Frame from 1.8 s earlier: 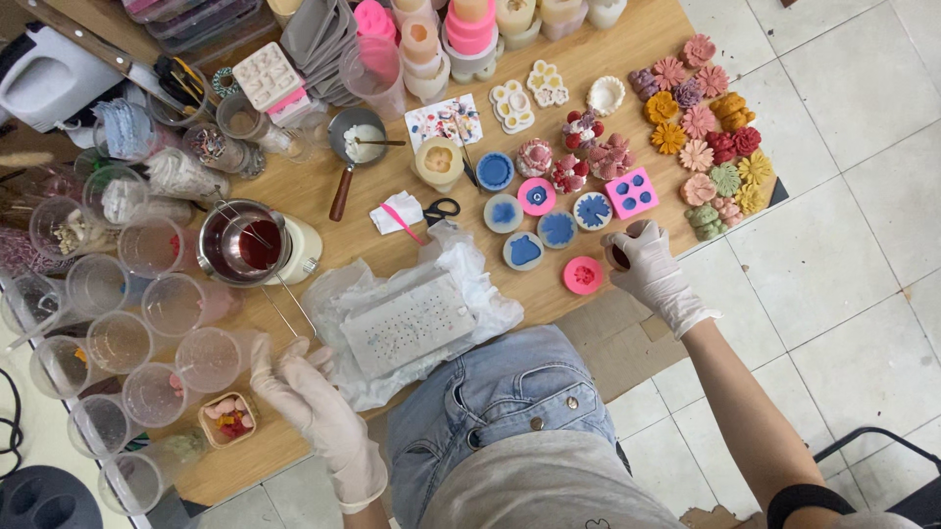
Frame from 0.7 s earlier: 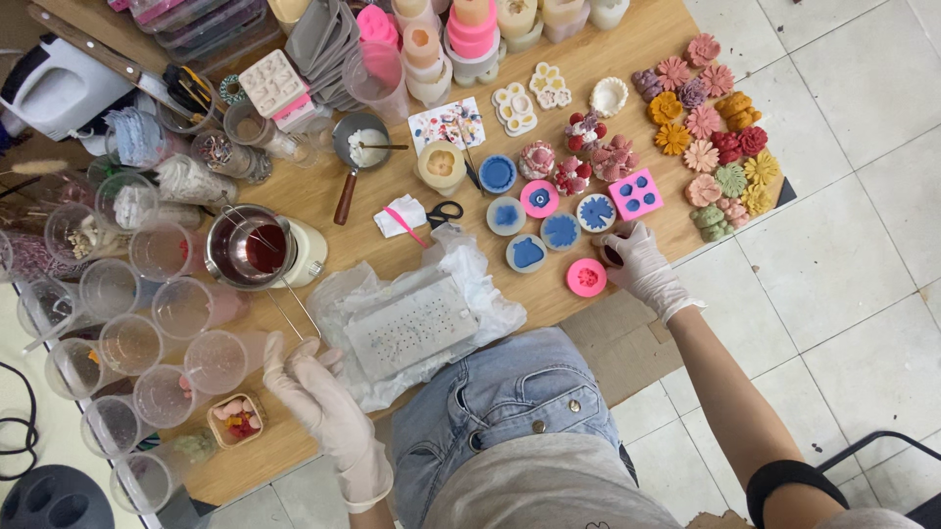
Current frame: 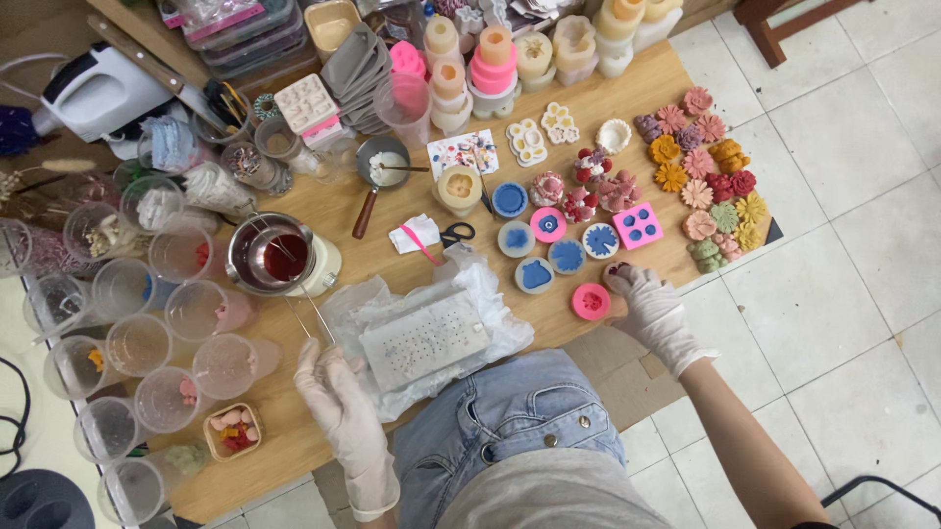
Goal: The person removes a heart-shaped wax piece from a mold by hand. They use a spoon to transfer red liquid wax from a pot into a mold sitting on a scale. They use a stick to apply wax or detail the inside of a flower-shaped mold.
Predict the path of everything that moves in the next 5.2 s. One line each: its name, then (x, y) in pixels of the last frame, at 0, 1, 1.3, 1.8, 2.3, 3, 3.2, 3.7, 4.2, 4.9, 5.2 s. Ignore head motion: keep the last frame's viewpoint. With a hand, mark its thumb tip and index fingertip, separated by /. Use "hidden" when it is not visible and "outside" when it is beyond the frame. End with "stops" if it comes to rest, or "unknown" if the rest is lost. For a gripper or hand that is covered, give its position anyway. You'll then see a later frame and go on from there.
round pink silicone flower mold: (591, 301) (398, 351) (402, 351) (398, 338) stops
short candle wick: hidden hidden hidden hidden hidden (199, 138) (244, 168) (396, 270) (405, 367) (399, 399) (406, 411)
left hand: (335, 367)/(313, 346) (310, 399)/(289, 381) (320, 392)/(301, 376) (234, 299)/(222, 289) (227, 143)/(221, 142) (201, 130)/(195, 126) (233, 146)/(241, 141) (384, 288)/(388, 278) (405, 378)/(367, 372) (406, 404)/(370, 406) (408, 414)/(373, 416)
right hand: (610, 322)/(613, 275) (408, 377)/(379, 330) (405, 377)/(378, 327) (402, 271)/(395, 259) (410, 262)/(406, 247) (391, 247)/(384, 240) (380, 240)/(371, 210) (413, 278)/(408, 273) (431, 358)/(439, 353) (410, 384)/(409, 375) (418, 390)/(416, 391)

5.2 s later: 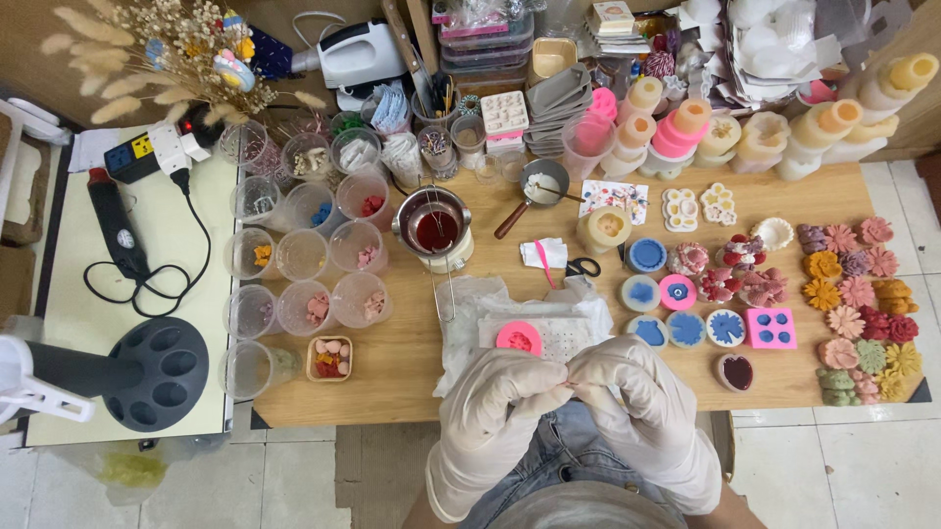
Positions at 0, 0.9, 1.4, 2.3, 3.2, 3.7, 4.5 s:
short candle wick: (569, 385) (566, 348) (559, 342) (503, 310) (443, 214) (436, 219) (441, 210)
left hand: (567, 389)/(548, 375) (569, 362)/(562, 342) (548, 351)/(549, 340) (493, 318)/(497, 310) (430, 219)/(448, 221) (413, 222)/(414, 209) (435, 217)/(438, 209)
right hand: (576, 374)/(587, 371) (575, 353)/(590, 348) (564, 360)/(571, 351) (509, 328)/(507, 323) (445, 224)/(447, 228) (448, 222)/(457, 220) (444, 220)/(442, 223)

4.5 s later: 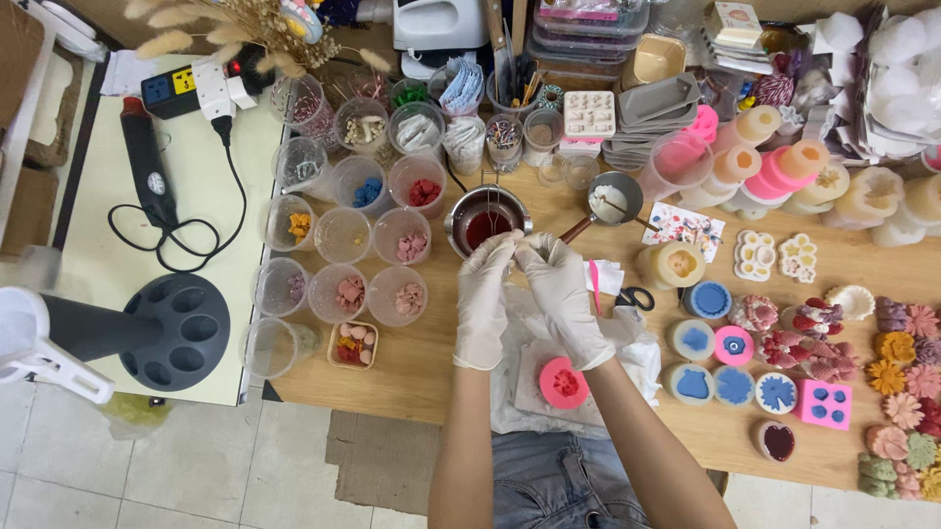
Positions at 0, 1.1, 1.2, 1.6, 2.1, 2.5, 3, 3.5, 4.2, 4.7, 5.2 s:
round pink silicone flower mold: (565, 382) (565, 382) (565, 382) (565, 382) (565, 382) (565, 382) (565, 382) (565, 382) (565, 382) (571, 402) (589, 433)
short candle wick: (519, 237) (517, 237) (517, 236) (517, 231) (544, 252) (551, 259) (515, 339) (548, 365) (598, 403) (607, 442) (629, 472)
left hand: (511, 244)/(515, 233) (505, 247)/(512, 234) (505, 244)/(512, 232) (503, 240)/(512, 227) (481, 227)/(487, 224) (501, 227)/(489, 214) (496, 234)/(498, 229) (510, 235)/(491, 224) (576, 385)/(564, 358) (573, 399)/(564, 388) (592, 430)/(574, 405)
right hand: (521, 250)/(517, 250) (517, 251)/(513, 250) (515, 250)/(510, 251) (516, 246)/(511, 246) (545, 253)/(547, 256) (554, 260)/(553, 261) (524, 348)/(522, 339) (511, 387)/(512, 374) (602, 416)/(601, 408) (614, 450)/(616, 438) (639, 490)/(659, 483)

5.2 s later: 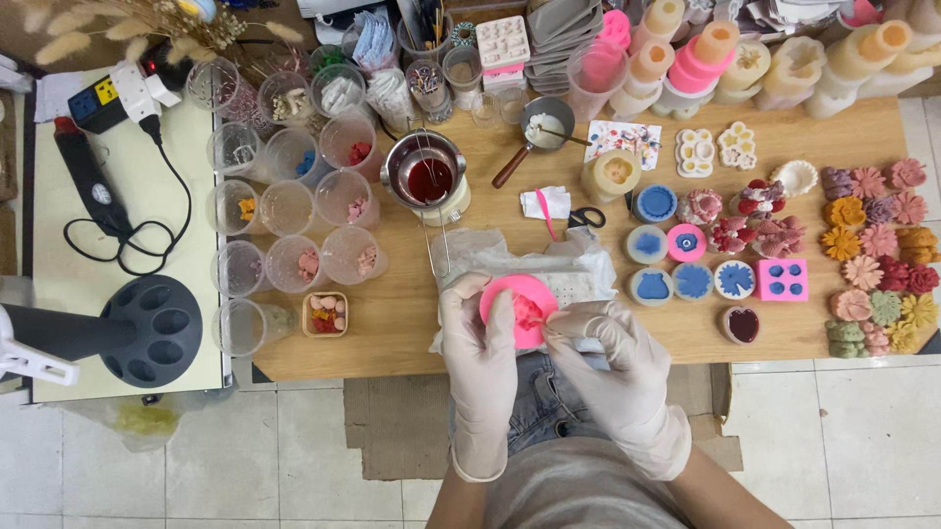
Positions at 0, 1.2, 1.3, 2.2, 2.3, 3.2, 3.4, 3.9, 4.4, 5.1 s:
round pink silicone flower mold: (519, 312) (533, 315) (533, 314) (495, 310) (484, 306) (489, 293) (491, 292) (511, 279) (548, 316) (550, 336)
long thin wooden skewer: hidden hidden hidden hidden hidden (643, 158) (647, 152) (738, 148) (648, 325) (706, 406)
left hand: (508, 299)/(490, 281) (522, 297)/(515, 281) (522, 296)/(515, 282) (485, 287)/(480, 277) (472, 284)/(468, 273) (483, 263)/(477, 252) (488, 263)/(483, 251) (505, 254)/(499, 238) (539, 297)/(528, 272) (526, 320)/(515, 297)
right hand: (552, 338)/(562, 323) (549, 343)/(560, 327) (548, 345)/(557, 319) (662, 228)/(658, 215) (635, 226)/(634, 212) (619, 168)/(647, 172) (638, 153)/(650, 163) (739, 147)/(703, 142) (662, 322)/(618, 316) (617, 378)/(611, 384)

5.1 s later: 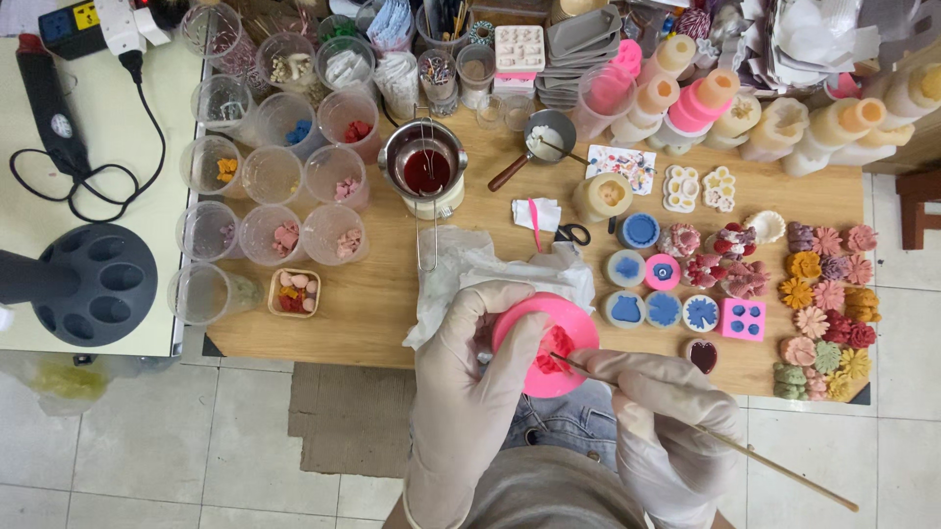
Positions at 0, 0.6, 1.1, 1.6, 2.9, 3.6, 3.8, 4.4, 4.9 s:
round pink silicone flower mold: (545, 345) (547, 340) (546, 336) (545, 329) (558, 351) (576, 351) (577, 347) (576, 342) (570, 342)
long thin wooden skewer: (703, 429) (697, 439) (678, 438) (648, 423) (633, 469) (701, 464) (695, 460) (702, 461) (689, 406)
left hand: (538, 324)/(528, 300) (541, 321)/(528, 297) (543, 323)/(526, 293) (535, 314)/(527, 290) (543, 307)/(548, 297) (568, 314)/(558, 299) stops
right hand: (617, 394)/(609, 399) (611, 414)/(622, 402) (590, 398)/(605, 390) (573, 379)/(590, 358) (593, 434)/(576, 402) (624, 446)/(654, 432) (629, 401)/(633, 396) (618, 424)/(631, 419) (638, 382)/(649, 363)

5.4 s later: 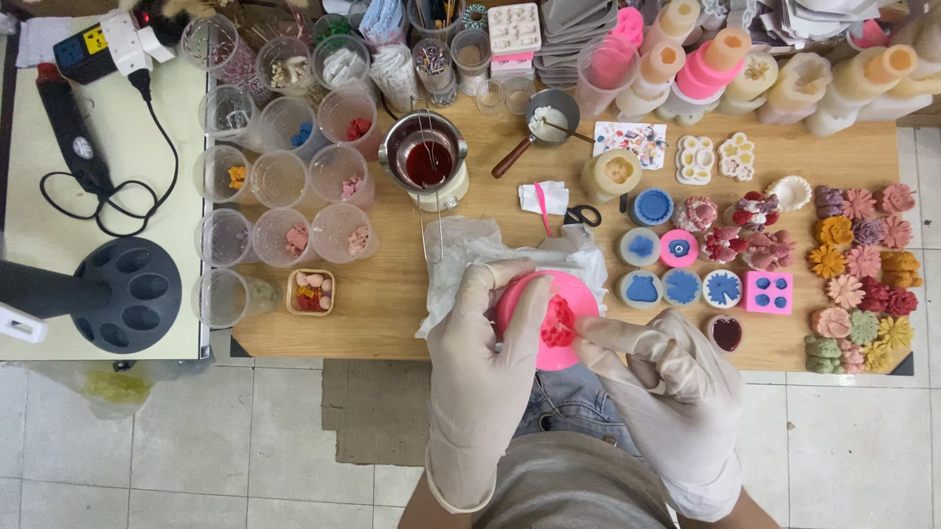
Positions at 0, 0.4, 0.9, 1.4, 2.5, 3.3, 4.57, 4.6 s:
round pink silicone flower mold: (548, 319) (549, 319) (550, 316) (554, 314) (554, 313) (553, 312) (557, 299) (564, 300)
long thin wooden skewer: (620, 354) (601, 348) (597, 348) (801, 415) (704, 392) (681, 389) (681, 352) (684, 351)
right hand: (580, 344)/(602, 338) (577, 354)/(590, 321) (576, 360)/(585, 325) (733, 353)/(681, 311) (614, 355)/(644, 345) (596, 349)/(616, 337) (598, 322)/(610, 319) (610, 317)/(619, 315)

